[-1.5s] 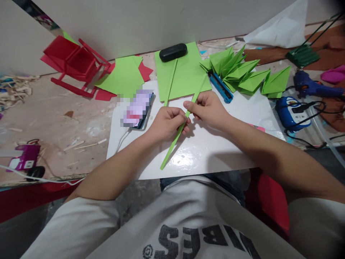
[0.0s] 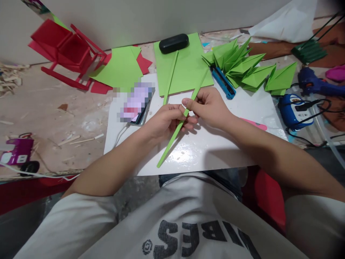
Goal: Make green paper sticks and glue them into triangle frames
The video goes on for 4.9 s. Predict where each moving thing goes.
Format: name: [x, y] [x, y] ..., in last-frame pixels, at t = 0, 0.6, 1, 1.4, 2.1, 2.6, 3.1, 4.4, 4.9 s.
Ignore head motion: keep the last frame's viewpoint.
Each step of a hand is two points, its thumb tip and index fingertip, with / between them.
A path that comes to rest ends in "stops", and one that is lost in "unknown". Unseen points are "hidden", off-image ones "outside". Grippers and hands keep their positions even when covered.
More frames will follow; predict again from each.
long folded green paper strip: [184, 117] [178, 126] [177, 127] [180, 125] [179, 126] [184, 119] [188, 114] [189, 109] [186, 108]
left hand: [188, 118]/[188, 116] [182, 123]/[185, 124] [180, 125]/[182, 124] [179, 124]/[184, 122] [182, 126]/[183, 124] [180, 120]/[178, 118] [192, 105]/[184, 113] [192, 99]/[188, 107] [191, 101]/[186, 111]
right hand: [174, 99]/[193, 107] [166, 108]/[184, 118] [165, 110]/[182, 121] [165, 107]/[181, 117] [166, 111]/[183, 119] [169, 103]/[190, 109] [177, 95]/[196, 100] [188, 78]/[203, 96] [177, 96]/[193, 106]

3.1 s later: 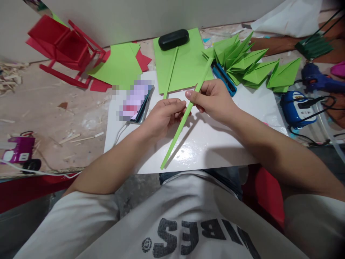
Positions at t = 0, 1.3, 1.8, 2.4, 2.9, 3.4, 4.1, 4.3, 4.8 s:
long folded green paper strip: [188, 112] [188, 107] [185, 106] [189, 115] [191, 100] [189, 88] [177, 87] [177, 87] [178, 95]
left hand: [192, 103]/[183, 111] [192, 96]/[188, 104] [191, 99]/[186, 109] [168, 94]/[166, 91] [160, 85]/[162, 78] [182, 96]/[177, 93] [158, 73]/[159, 87] [154, 68]/[160, 86] [162, 84]/[166, 97]
right hand: [176, 92]/[195, 97] [187, 74]/[203, 94] [176, 93]/[192, 104] [188, 93]/[196, 100] [192, 81]/[202, 90] [195, 80]/[200, 81] [195, 85]/[198, 81] [195, 84]/[198, 80] [194, 82]/[198, 81]

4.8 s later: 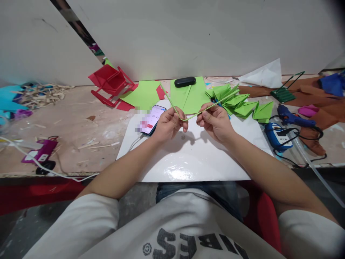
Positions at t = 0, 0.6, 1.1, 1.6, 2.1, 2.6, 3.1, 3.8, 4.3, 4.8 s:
long folded green paper strip: [189, 119] [191, 116] [186, 121] [188, 127] [189, 127] [191, 134] [193, 131] [195, 130] [193, 132] [193, 134]
left hand: [181, 112]/[179, 119] [182, 115]/[183, 119] [184, 110]/[177, 120] [183, 112]/[181, 122] [186, 125]/[187, 126] [187, 134]/[193, 130] [190, 133]/[192, 134] [189, 132]/[191, 132] [189, 128]/[191, 123] [188, 129]/[188, 123]
right hand: [200, 112]/[202, 111] [200, 112]/[201, 111] [195, 122]/[195, 121] [196, 127]/[195, 128] [197, 134]/[196, 138] [198, 141]/[198, 144] [198, 139]/[200, 141] [198, 140]/[198, 141] [199, 140]/[199, 141] [200, 141]/[200, 142]

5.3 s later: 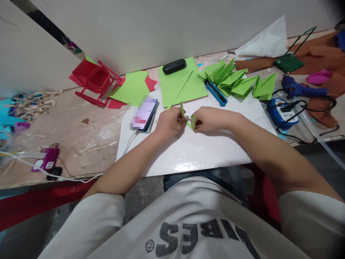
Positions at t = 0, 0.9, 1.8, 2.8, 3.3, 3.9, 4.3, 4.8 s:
long folded green paper strip: [189, 124] [188, 124] [189, 123] [190, 121] [186, 123] [186, 123] [186, 123] [185, 131]
left hand: [181, 119]/[184, 118] [182, 121]/[182, 120] [183, 122]/[184, 122] [185, 119]/[187, 120] [183, 114]/[193, 117] [182, 113]/[188, 116] [182, 113]/[186, 112] [186, 115]/[185, 117]
right hand: [197, 130]/[198, 131] [197, 132]/[197, 134] [196, 133]/[197, 132] [195, 132]/[198, 132] [193, 130]/[197, 132] [189, 127]/[192, 128] [184, 120]/[187, 122] [183, 123]/[190, 124]

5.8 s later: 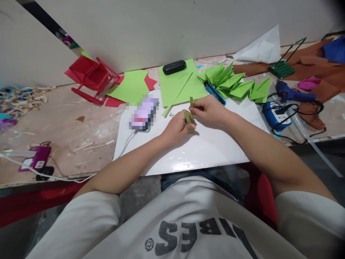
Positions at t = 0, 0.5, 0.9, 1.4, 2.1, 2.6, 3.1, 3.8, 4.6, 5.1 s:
long folded green paper strip: [189, 115] [192, 118] [194, 118] [193, 119] [191, 114] [186, 119] [185, 119] [184, 117] [172, 111] [179, 117]
blue hot glue gun: [292, 94] [292, 94] [292, 94] [292, 94] [292, 94] [292, 94] [292, 94] [325, 68] [203, 100] [201, 96]
left hand: [197, 124]/[191, 120] [193, 127]/[195, 129] [196, 131]/[195, 134] [193, 133]/[192, 135] [194, 125]/[193, 118] [191, 117]/[191, 118] [191, 117]/[191, 115] [190, 116]/[191, 115] [174, 104]/[172, 112] [186, 114]/[186, 121]
right hand: [190, 110]/[197, 116] [193, 113]/[194, 119] [192, 114]/[192, 117] [193, 117]/[193, 120] [193, 116]/[191, 119] [191, 118]/[192, 119] [283, 73]/[282, 72] [316, 87]/[332, 67] [201, 109]/[206, 100] [199, 105]/[201, 97]

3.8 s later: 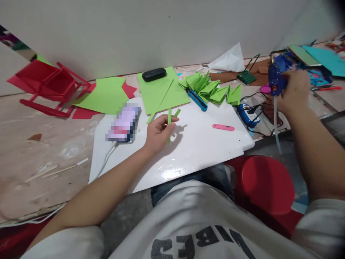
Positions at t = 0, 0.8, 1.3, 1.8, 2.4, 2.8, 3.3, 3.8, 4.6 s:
long folded green paper strip: [170, 124] [158, 118] [166, 124] [192, 141] [182, 136] [183, 135] [179, 134] [176, 130] [163, 121]
blue hot glue gun: [275, 78] [187, 106] [185, 102] [180, 104] [182, 102] [183, 101] [184, 100] [184, 106] [185, 109]
left hand: [176, 123]/[177, 122] [159, 112]/[157, 120] [173, 121]/[173, 128] [200, 147]/[202, 150] [190, 140]/[193, 144] [191, 139]/[193, 142] [188, 135]/[190, 140] [185, 128]/[186, 132] [166, 113]/[166, 119]
right hand: [272, 91]/[280, 77] [187, 114]/[190, 106] [184, 111]/[185, 103] [184, 112]/[183, 108] [187, 112]/[183, 104] [188, 111]/[186, 103] [189, 112]/[185, 103] [186, 115]/[187, 108] [183, 118]/[188, 114]

